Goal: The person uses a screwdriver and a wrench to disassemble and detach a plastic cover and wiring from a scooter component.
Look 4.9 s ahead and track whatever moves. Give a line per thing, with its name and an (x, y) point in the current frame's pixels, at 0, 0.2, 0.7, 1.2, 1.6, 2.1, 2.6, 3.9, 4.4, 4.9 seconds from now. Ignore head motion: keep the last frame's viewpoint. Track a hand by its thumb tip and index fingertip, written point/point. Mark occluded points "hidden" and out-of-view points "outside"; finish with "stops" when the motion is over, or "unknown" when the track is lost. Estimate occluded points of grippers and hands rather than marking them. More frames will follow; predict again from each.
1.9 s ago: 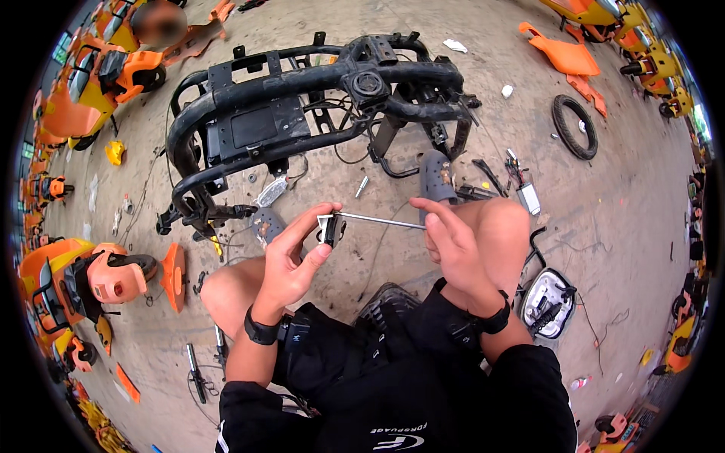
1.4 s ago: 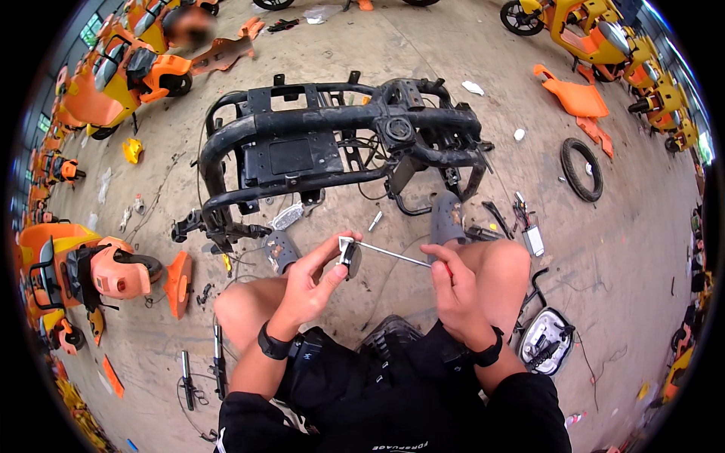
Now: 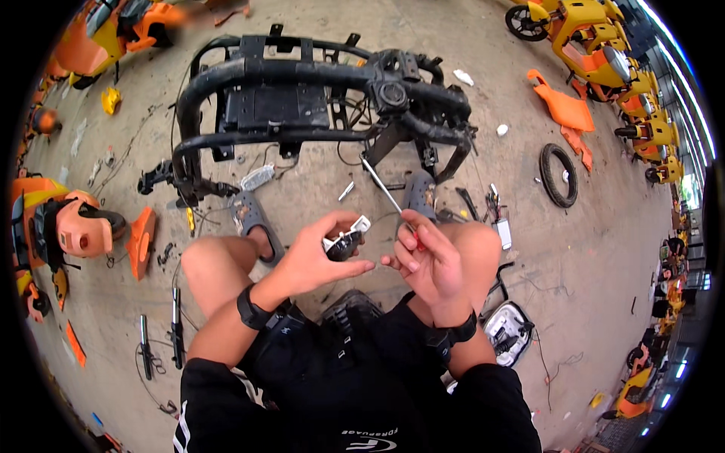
black oval scooter component with white mounting tabs: (346, 242) (338, 243) (337, 245) (336, 245) (335, 247) (335, 248) (335, 246) (337, 250) (316, 236) (272, 209)
red-handled screwdriver: (392, 200) (392, 203) (390, 208) (389, 209) (385, 211) (386, 213) (390, 212) (391, 212) (389, 210) (345, 235)
left hand: (369, 268)/(359, 226) (362, 267)/(354, 222) (362, 268)/(354, 224) (361, 267)/(354, 224) (359, 268)/(354, 226) (359, 270)/(355, 225) (361, 261)/(355, 226) (361, 248)/(359, 228) (334, 220)/(333, 209) (246, 178)/(262, 165)
right hand: (424, 230)/(403, 213) (419, 233)/(394, 218) (417, 235)/(388, 221) (416, 235)/(388, 223) (414, 234)/(385, 223) (412, 235)/(384, 225) (414, 236)/(388, 225) (415, 238)/(388, 225) (402, 236)/(384, 219) (351, 238)/(346, 235)

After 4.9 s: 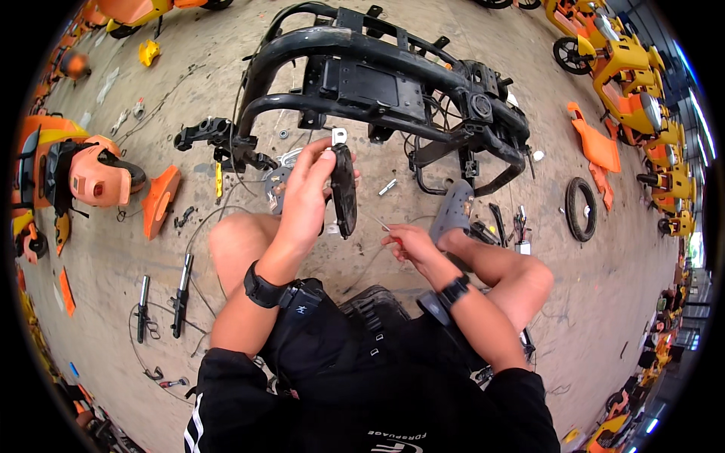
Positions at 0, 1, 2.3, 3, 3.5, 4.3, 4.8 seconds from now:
black oval scooter component with white mounting tabs: (343, 189) (349, 199) (346, 195) (335, 190) (354, 208) (377, 220) (373, 218)
red-handled screwdriver: (387, 229) (370, 257) (389, 250) (388, 232) (435, 227) stops
left hand: (325, 151)/(338, 142) (341, 160)/(350, 150) (340, 157)/(346, 148) (324, 153)/(334, 147) (334, 157)/(364, 173) (362, 165)/(397, 189) (357, 164)/(393, 184)
right hand: (394, 233)/(387, 229) (378, 263)/(377, 259) (390, 248)/(386, 252) (399, 235)/(391, 238) (460, 235)/(442, 237) (463, 235)/(445, 238) (458, 239)/(441, 238)

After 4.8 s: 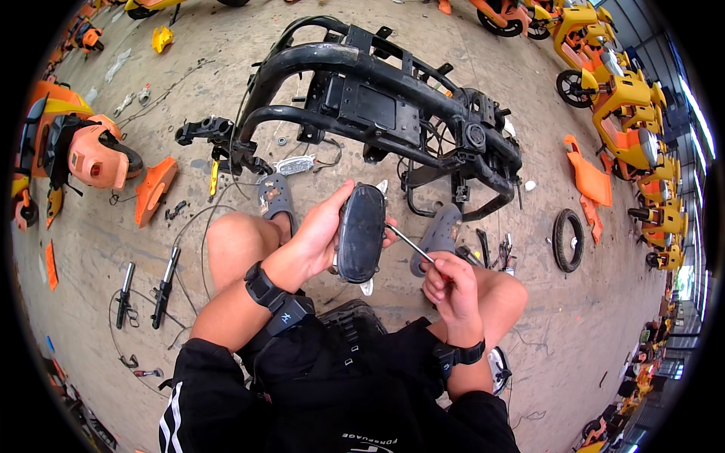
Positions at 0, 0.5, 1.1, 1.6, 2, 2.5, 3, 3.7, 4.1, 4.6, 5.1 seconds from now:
black oval scooter component with white mounting tabs: (360, 233) (336, 215) (331, 210) (324, 209) (327, 208) (327, 207) (319, 208) (345, 215) (351, 218) stops
red-handled screwdriver: (419, 250) (425, 237) hidden hidden hidden hidden (378, 228) (420, 241) (416, 244) (413, 246) (411, 248)
left hand: (350, 180)/(382, 203) (317, 166)/(356, 180) (310, 170)/(342, 180) (302, 171)/(331, 181) (307, 173)/(334, 180) (307, 173)/(333, 182) (308, 176)/(319, 185) (328, 178)/(354, 188) (334, 177)/(361, 191) (332, 177)/(361, 192) (357, 199)/(359, 197)
right hand: (440, 261)/(424, 259) (445, 253)/(430, 248) (396, 249)/(392, 253) (386, 260)/(383, 262) (381, 259)/(380, 259) (381, 254)/(379, 254) (388, 236)/(383, 237) (438, 255)/(428, 250) (432, 257)/(425, 251) unknown

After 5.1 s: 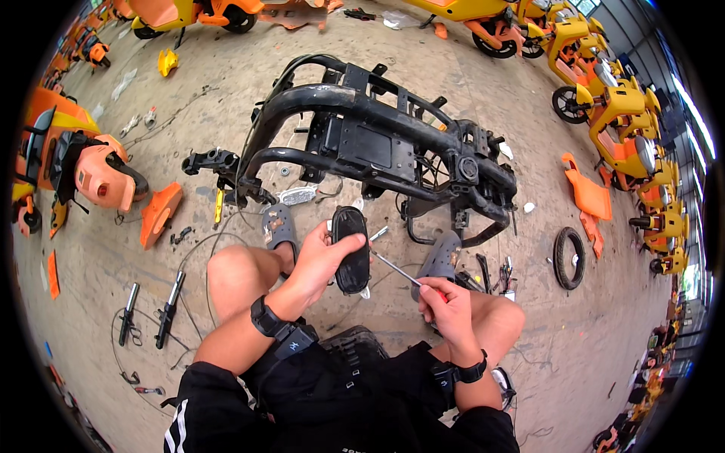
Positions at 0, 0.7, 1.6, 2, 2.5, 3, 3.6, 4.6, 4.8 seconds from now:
black oval scooter component with white mounting tabs: (350, 250) (355, 249) (377, 261) (375, 260) (373, 259) (372, 258) (372, 258) (372, 258) (368, 253)
red-handled screwdriver: (409, 277) (414, 281) (430, 281) (431, 269) (429, 268) (429, 266) stops
left hand: (357, 232)/(359, 230) (334, 227)/(354, 228) (365, 301)/(369, 242) (365, 303)/(367, 242) (365, 304)/(365, 241) (367, 299)/(367, 242) (367, 300)/(367, 243) (366, 298)/(367, 243) (362, 294)/(360, 236)
right hand: (423, 288)/(415, 283) (424, 294)/(430, 281) (467, 299)/(461, 285) (467, 281)/(460, 268) (468, 282)/(463, 258) (467, 279)/(464, 257) (464, 278)/(458, 258) (463, 278)/(455, 257) (455, 279)/(454, 257)

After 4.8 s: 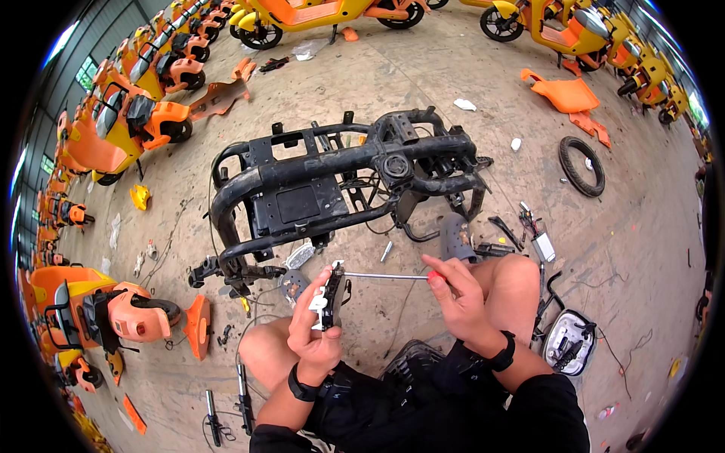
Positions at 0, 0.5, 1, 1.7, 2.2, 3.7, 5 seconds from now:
black oval scooter component with white mounting tabs: (332, 298) (331, 295) (340, 293) (332, 280) (340, 281) (312, 272) (326, 295)
red-handled screwdriver: (401, 277) (400, 278) (409, 274) (409, 267) (401, 279) (373, 290) (393, 303)
left hand: (340, 335)/(322, 285) (339, 326)/(325, 282) (353, 307)/(338, 274) (341, 285)/(329, 263) (350, 291)/(338, 269) (307, 288)/(302, 274) (295, 276)/(313, 285)
right hand: (436, 276)/(428, 255) (434, 279)/(427, 254) (444, 277)/(433, 256) (434, 273)/(429, 252) (425, 286)/(419, 269) (390, 296)/(389, 294) (396, 294)/(395, 299)

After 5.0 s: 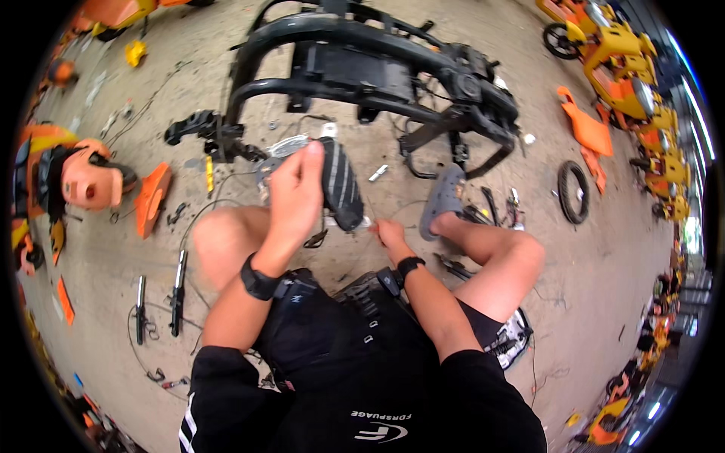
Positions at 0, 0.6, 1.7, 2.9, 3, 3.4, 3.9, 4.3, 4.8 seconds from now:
black oval scooter component with white mounting tabs: (339, 183) (334, 180) (322, 179) (325, 176) (324, 177) stops
red-handled screwdriver: (369, 228) (358, 246) (355, 237) (400, 232) (401, 228) stops
left hand: (314, 148)/(326, 169) (315, 149)/(317, 179) (302, 153)/(313, 164) (283, 141)/(320, 140) (281, 141)/(319, 140) (279, 143)/(318, 144) stops
right hand: (376, 219)/(372, 224) (361, 245)/(358, 251) (361, 239)/(356, 242) (414, 241)/(408, 237) (416, 239)/(409, 236) (417, 237)/(409, 238) stops

